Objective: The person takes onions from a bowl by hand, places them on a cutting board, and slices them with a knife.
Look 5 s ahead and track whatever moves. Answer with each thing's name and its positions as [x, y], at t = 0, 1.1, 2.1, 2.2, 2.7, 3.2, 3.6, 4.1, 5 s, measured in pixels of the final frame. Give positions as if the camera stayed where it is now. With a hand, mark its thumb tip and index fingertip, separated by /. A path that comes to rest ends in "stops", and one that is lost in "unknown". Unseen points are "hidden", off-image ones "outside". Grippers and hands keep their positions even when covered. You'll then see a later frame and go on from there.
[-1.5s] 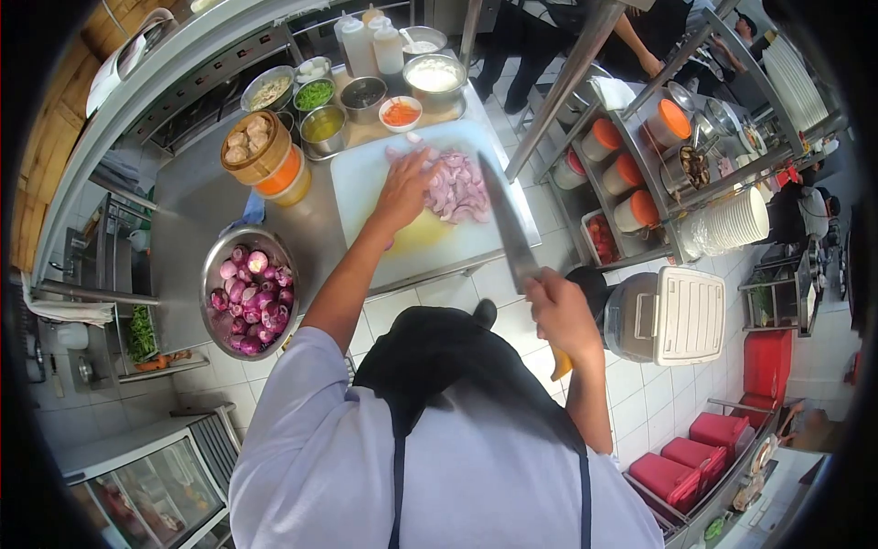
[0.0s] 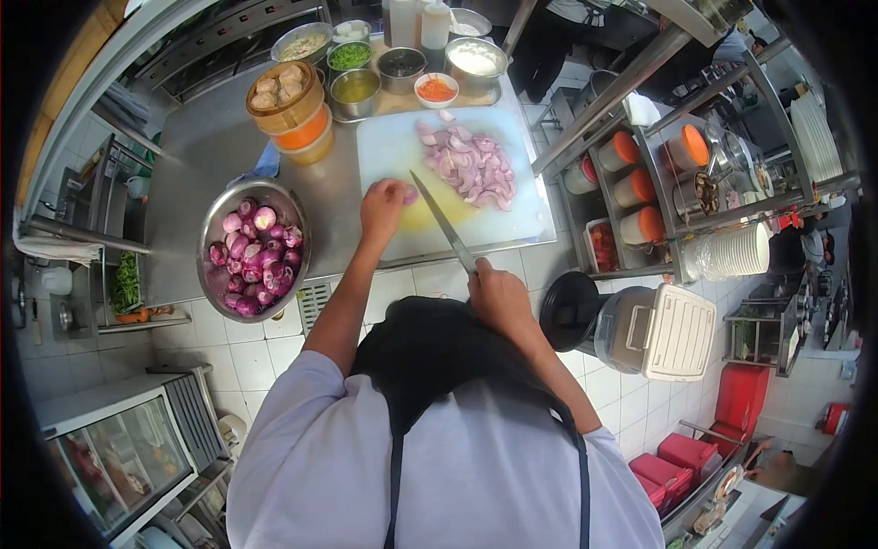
chef's knife with yellow handle: [453, 237] [426, 222] [421, 208] [420, 205] [417, 209] [413, 202] [410, 197] [409, 207] [408, 208]
peeled red onion: [409, 195] [409, 192] [410, 218] [412, 219] [408, 218] [408, 220] [412, 218] [403, 219] [402, 220]
left hand: [403, 183]/[399, 186] [409, 197]/[400, 186] [417, 223]/[415, 217] [415, 223]/[414, 218] [413, 225]/[412, 218] [411, 225]/[410, 218] [410, 224]/[408, 218] [408, 228]/[403, 219] [401, 224]/[401, 219]
right hand: [475, 277]/[482, 275] [444, 252]/[451, 251] [441, 245]/[444, 242] [441, 238]/[445, 235] [435, 240]/[438, 236] [430, 236]/[434, 229] stops

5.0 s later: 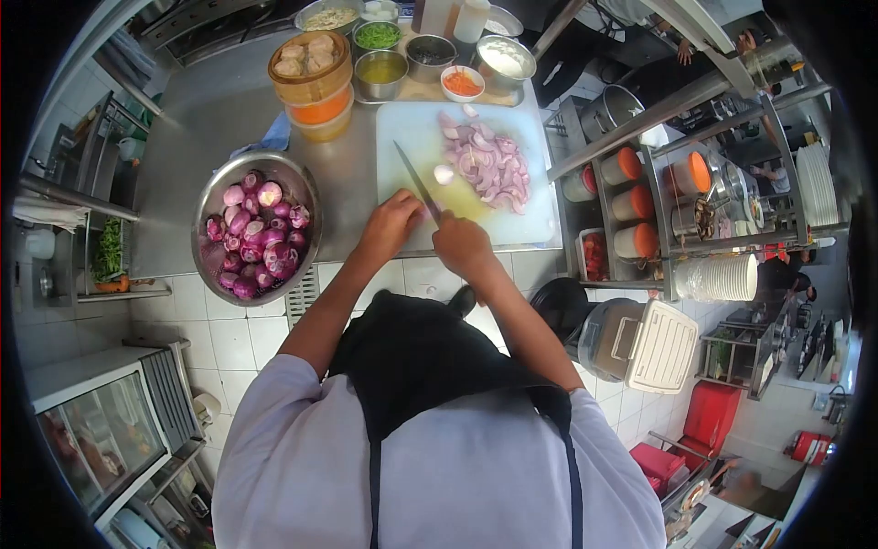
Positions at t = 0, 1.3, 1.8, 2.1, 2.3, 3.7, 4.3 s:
chef's knife with yellow handle: [428, 200] [421, 195] [422, 200] [416, 194] [422, 199] [428, 222] [452, 193]
red onion half: [443, 173] [443, 173] [443, 173] [443, 173] [443, 173] hidden [429, 204]
left hand: [419, 216]/[420, 211] [414, 217]/[416, 213] [415, 218]/[416, 213] [415, 218]/[416, 212] [415, 217]/[415, 212] [449, 181]/[451, 164] [427, 197]/[422, 194]
right hand: [443, 229]/[448, 225] [432, 228]/[441, 222] [435, 232]/[444, 227] [428, 224]/[436, 219] [433, 227]/[442, 224] [450, 248]/[457, 243] [466, 221]/[472, 221]

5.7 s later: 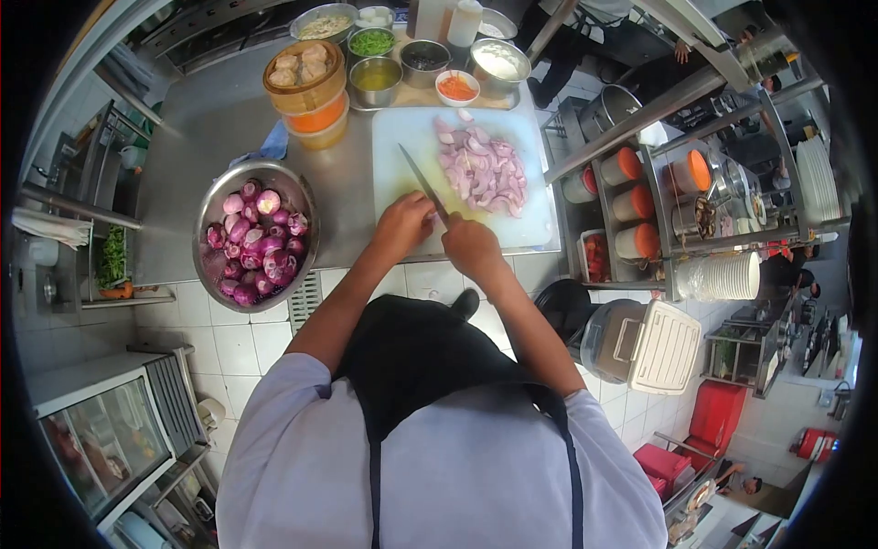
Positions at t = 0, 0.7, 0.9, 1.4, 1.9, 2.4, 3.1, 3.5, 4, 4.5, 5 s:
chef's knife with yellow handle: [435, 202] [427, 198] [427, 193] [434, 204] [438, 210] [432, 203] [431, 205] [426, 200] [428, 203] [432, 167] [436, 205]
left hand: [427, 223]/[430, 216] [426, 223]/[429, 214] [427, 225]/[426, 215] [426, 230]/[425, 222] [431, 221]/[425, 217] [424, 218]/[426, 218] [424, 218]/[422, 217] [422, 218]/[423, 216] [421, 218]/[421, 217] [420, 220]/[420, 218] [325, 210]/[326, 200]
right hand: [450, 232]/[454, 226] [438, 231]/[445, 224] [441, 225]/[447, 219] [447, 238]/[452, 234] [452, 247]/[456, 243] [446, 236]/[449, 232] [442, 238]/[447, 229] [439, 235]/[446, 231] [441, 235]/[450, 230] [449, 207]/[458, 204] [461, 229]/[466, 225]

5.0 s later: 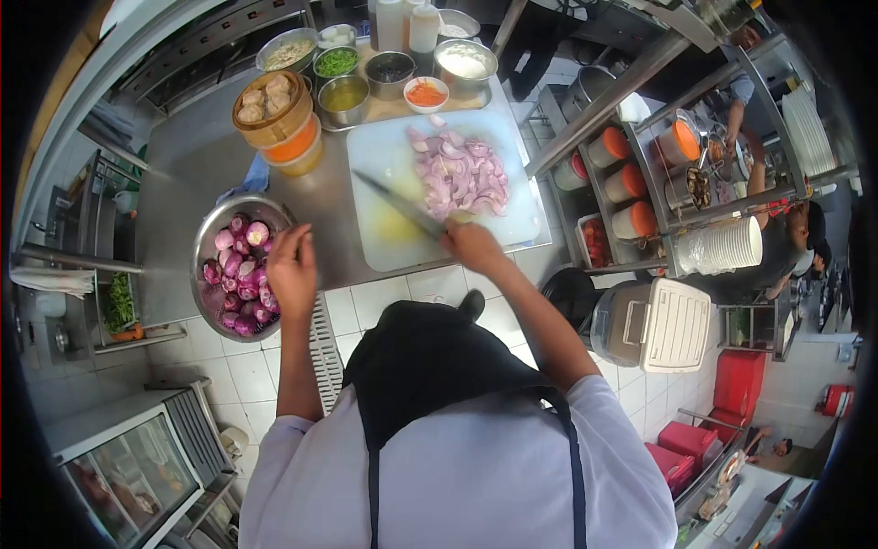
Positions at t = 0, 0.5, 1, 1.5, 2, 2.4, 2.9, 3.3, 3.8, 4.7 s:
chef's knife with yellow handle: [417, 215] [445, 174] [441, 202] [432, 216] [432, 229] [432, 242] [426, 238] [419, 229] [461, 208] [443, 237]
peeled red onion with white cut end: [257, 233] [257, 233] [258, 232] [269, 216] [400, 220] [399, 220] [404, 216] [403, 215] [422, 207] [422, 224]
left hand: [306, 237]/[306, 227] [242, 270]/[236, 263] [254, 238]/[253, 231] [283, 229]/[261, 206] [382, 215]/[385, 200] [398, 217]/[387, 219] [401, 214]/[392, 215] [410, 224]/[395, 210] [418, 219]/[426, 201] [424, 232]/[424, 222]
right hand: [444, 236]/[450, 231] [461, 205]/[471, 207] [457, 233]/[464, 234] [460, 249]/[468, 244] [457, 261]/[467, 261] [459, 276]/[467, 274] [455, 276]/[456, 271] [440, 255]/[445, 252] [475, 246]/[482, 246] [469, 275]/[471, 271]

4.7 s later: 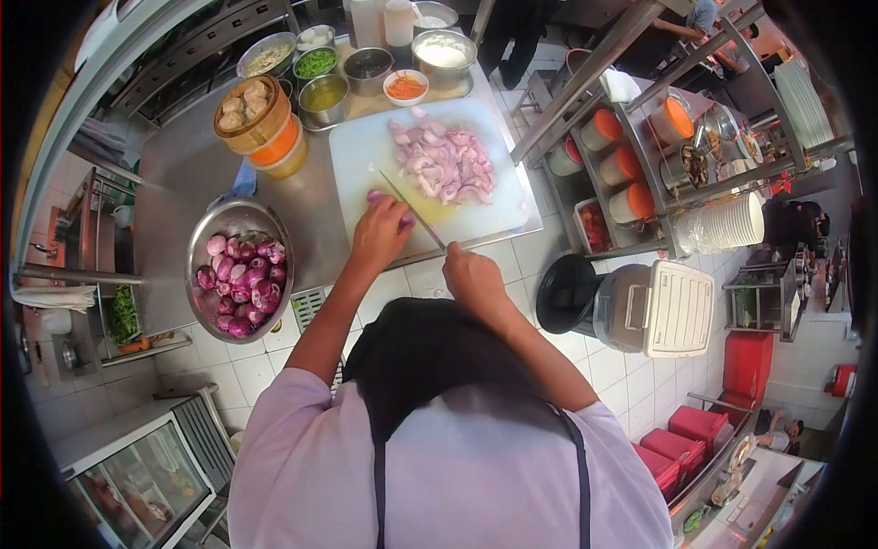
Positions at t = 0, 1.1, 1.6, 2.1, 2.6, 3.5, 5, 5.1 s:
chef's knife with yellow handle: [427, 228] [401, 196] [407, 200] [397, 191] [409, 192] [411, 204] [401, 199] [400, 196]
right hand: [455, 265]/[457, 261] [423, 229]/[428, 223] [426, 228]/[432, 224] [416, 227]/[423, 225] [429, 225]/[437, 221] [434, 233]/[438, 228] [421, 232]/[428, 229] [420, 229]/[426, 224]

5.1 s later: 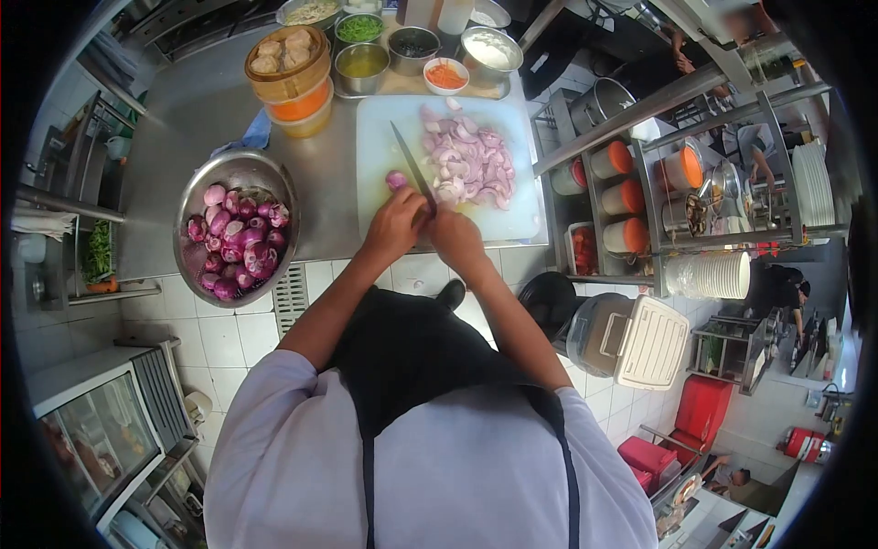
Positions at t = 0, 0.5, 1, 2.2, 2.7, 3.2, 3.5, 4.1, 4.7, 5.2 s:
chef's knife with yellow handle: [423, 184] [428, 191] [428, 195] [420, 189] [446, 182] [439, 212] [444, 170] [423, 197] [422, 198] [415, 186]
red onion half: [397, 180] [397, 180] [397, 180] [397, 180] [397, 180] [371, 182] [413, 202] [419, 213] stops
left hand: [424, 216]/[424, 205] [422, 216]/[423, 206] [423, 216]/[423, 206] [424, 216]/[422, 206] [414, 207]/[417, 190] [377, 190]/[378, 177] [412, 212]/[416, 192] [420, 220]/[421, 211] stops
right hand: [436, 222]/[442, 217] [440, 222]/[449, 216] [440, 228]/[449, 223] [433, 230]/[439, 225] [458, 219]/[467, 219] [466, 244]/[472, 242] [461, 202]/[468, 202] [442, 238]/[447, 231] [436, 227]/[443, 223] [433, 221]/[438, 216]

